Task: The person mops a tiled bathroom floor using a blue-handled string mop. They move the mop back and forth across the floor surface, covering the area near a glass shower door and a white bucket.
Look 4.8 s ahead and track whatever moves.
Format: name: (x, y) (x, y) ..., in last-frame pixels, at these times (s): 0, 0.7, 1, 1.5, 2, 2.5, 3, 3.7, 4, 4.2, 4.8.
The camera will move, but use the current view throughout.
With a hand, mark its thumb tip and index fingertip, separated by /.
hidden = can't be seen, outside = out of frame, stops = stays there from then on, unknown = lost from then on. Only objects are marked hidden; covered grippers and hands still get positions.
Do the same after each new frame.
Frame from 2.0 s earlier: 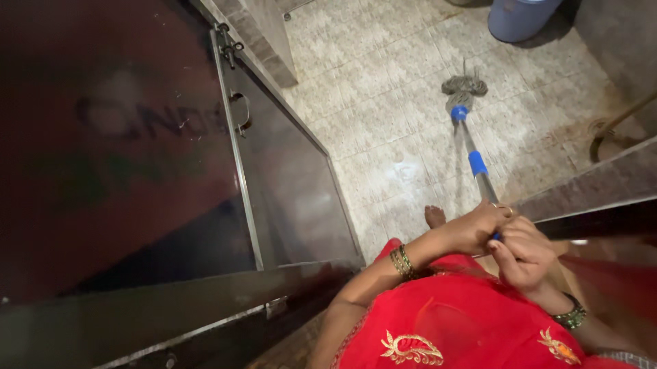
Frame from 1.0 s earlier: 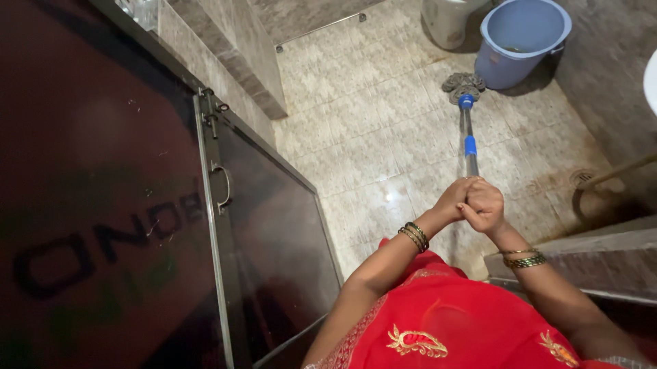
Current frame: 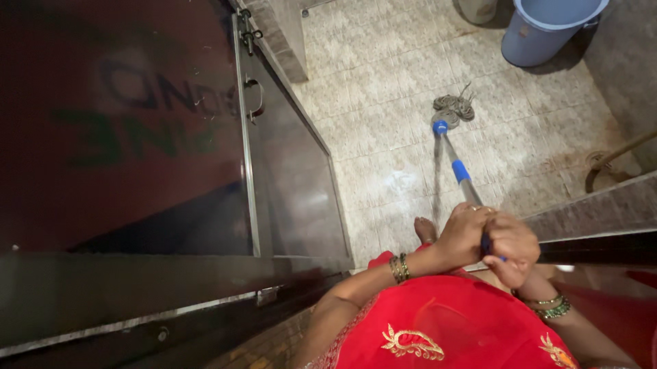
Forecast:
blue-handled string mop: (460, 170) (441, 88) (429, 79) (424, 122) (421, 149) (410, 96) (390, 57) (412, 121) (413, 182) (418, 186) (406, 116)
left hand: (493, 241)/(500, 221) (463, 139)/(456, 121) (440, 123)/(435, 116) (438, 181)/(428, 161) (466, 211)/(452, 186) (439, 146)/(434, 138) (403, 101)/(396, 95) (451, 183)/(445, 164) (474, 256)/(485, 231) (494, 250)/(493, 238) (469, 155)/(464, 140)
right hand: (480, 260)/(496, 256) (439, 136)/(454, 139) (416, 126)/(430, 129) (410, 190)/(421, 187) (441, 225)/(451, 220) (411, 149)/(422, 147) (369, 101)/(377, 103) (427, 184)/(436, 189) (464, 280)/(480, 272) (487, 290)/(494, 276) (447, 162)/(462, 158)

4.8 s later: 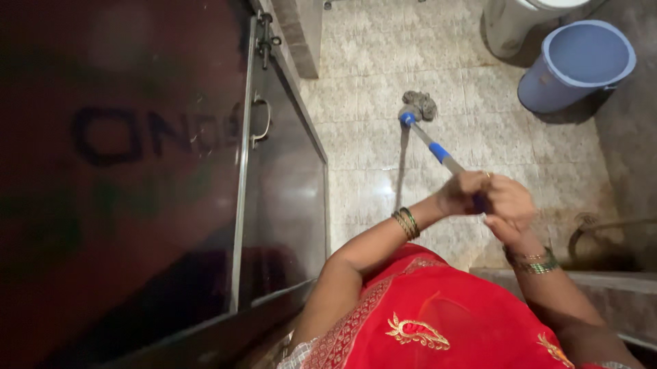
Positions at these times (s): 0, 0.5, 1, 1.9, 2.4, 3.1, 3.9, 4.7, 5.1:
blue-handled string mop: (438, 152) (412, 110) (429, 158) (434, 132) (406, 82) (421, 145) (416, 148) (385, 84) (393, 117)
left hand: (495, 201)/(492, 185) (428, 163)/(428, 150) (474, 222)/(475, 208) (489, 179)/(494, 164) (439, 119)/(439, 115) (473, 200)/(473, 187) (478, 197)/(475, 181) (409, 123)/(410, 118) (422, 170)/(418, 159)
right hand: (483, 216)/(497, 212) (404, 167)/(416, 170) (469, 238)/(462, 235) (478, 179)/(486, 186) (415, 126)/(430, 131) (448, 202)/(462, 212) (455, 213)/(464, 208) (384, 144)/(396, 144) (398, 185)/(404, 189)

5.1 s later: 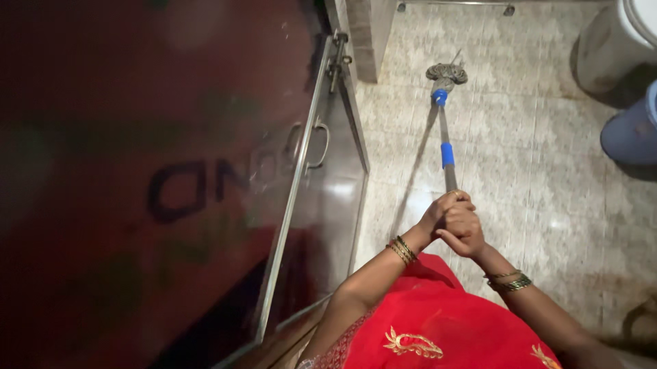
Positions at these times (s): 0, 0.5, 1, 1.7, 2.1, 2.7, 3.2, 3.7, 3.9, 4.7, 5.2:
blue-handled string mop: (448, 154) (448, 215) (451, 173) (431, 90) (425, 113) (437, 182) (440, 211) (425, 154) (423, 111) (427, 125) (419, 184)
left hand: (469, 217)/(467, 204) (506, 293)/(507, 278) (499, 237)/(502, 224) (461, 135)/(457, 112) (438, 153)/(443, 159) (473, 249)/(473, 242) (477, 277)/(469, 258) (456, 208)/(452, 192) (446, 145)/(446, 142) (447, 176)/(444, 175) (448, 241)/(443, 224)
right hand: (439, 230)/(444, 235) (505, 333)/(506, 327) (489, 261)/(492, 255) (440, 135)/(449, 139) (417, 178)/(430, 181) (441, 255)/(456, 264) (449, 301)/(460, 303) (426, 223)/(436, 225) (423, 155)/(433, 160) (422, 183)/(432, 189) (421, 244)/(429, 251)

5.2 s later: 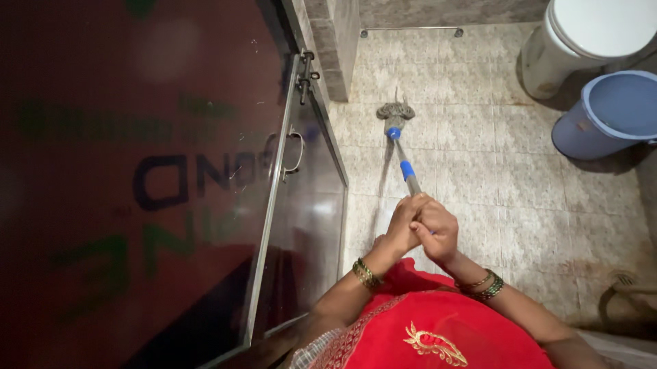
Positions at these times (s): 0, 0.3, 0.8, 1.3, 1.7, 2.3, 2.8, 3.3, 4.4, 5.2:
blue-handled string mop: (407, 169) (403, 159) (402, 88) (400, 87) (413, 132) (412, 183) (408, 114) (408, 108) (416, 189) (419, 105)
left hand: (438, 221)/(431, 206) (434, 212)/(425, 198) (425, 120)/(422, 120) (420, 133)/(419, 131) (440, 192)/(436, 185) (449, 240)/(442, 217) (435, 155)/(426, 136) (417, 146)/(424, 141) (445, 252)/(446, 226) (439, 150)/(439, 141)
right hand: (413, 222)/(422, 229) (408, 208)/(417, 218) (404, 117)/(414, 128) (396, 145)/(406, 149) (414, 195)/(424, 202) (424, 251)/(434, 256) (407, 151)/(418, 158) (403, 160)/(414, 166) (425, 251)/(436, 262) (414, 154)/(424, 160)

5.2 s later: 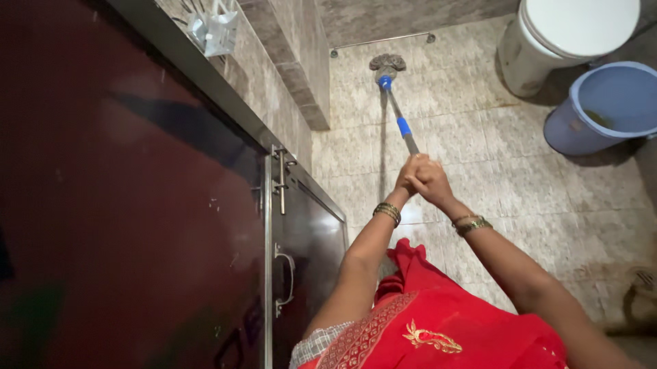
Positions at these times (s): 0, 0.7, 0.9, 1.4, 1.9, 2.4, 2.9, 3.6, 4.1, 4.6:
blue-handled string mop: (403, 126) (452, 243) (462, 277) (449, 244) (435, 147) (448, 162) (462, 266) (449, 234) (459, 153) (483, 209)
left hand: (432, 168)/(430, 158) (491, 304)/(493, 292) (495, 336)/(500, 320) (466, 300)/(470, 283) (451, 186)/(451, 172) (487, 219)/(485, 215) (493, 339)/(501, 328) (468, 294)/(472, 279) (489, 193)/(494, 188) (517, 280)/(526, 278)
right hand: (407, 178)/(418, 183) (478, 313)/(493, 333) (481, 363)/outside (447, 329)/(466, 342) (426, 186)/(440, 196) (471, 217)/(479, 231) (479, 366)/outside (455, 314)/(468, 324) (472, 193)/(484, 204) (511, 287)/(522, 305)

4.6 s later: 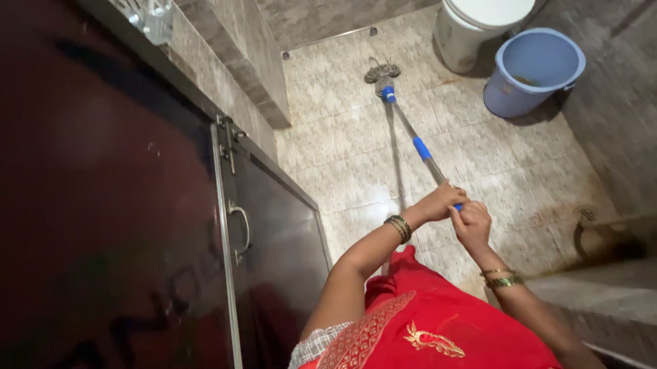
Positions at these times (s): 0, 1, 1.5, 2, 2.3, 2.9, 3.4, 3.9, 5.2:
blue-handled string mop: (421, 149) (427, 192) (421, 116) (430, 146) (426, 195) (437, 297) (401, 209) (382, 152) (386, 269)
left hand: (459, 209)/(467, 206) (443, 248)/(451, 242) (434, 162)/(438, 141) (456, 207)/(451, 202) (467, 263)/(462, 255) (482, 360)/(488, 343) (439, 256)/(437, 238) (405, 193)/(402, 181) (447, 315)/(444, 295)
right hand: (449, 207)/(460, 220) (422, 269)/(440, 276) (407, 159)/(420, 163) (431, 213)/(445, 218) (444, 265)/(458, 276) outside (428, 281)/(436, 279) (385, 204)/(397, 208) (434, 367)/(447, 355)

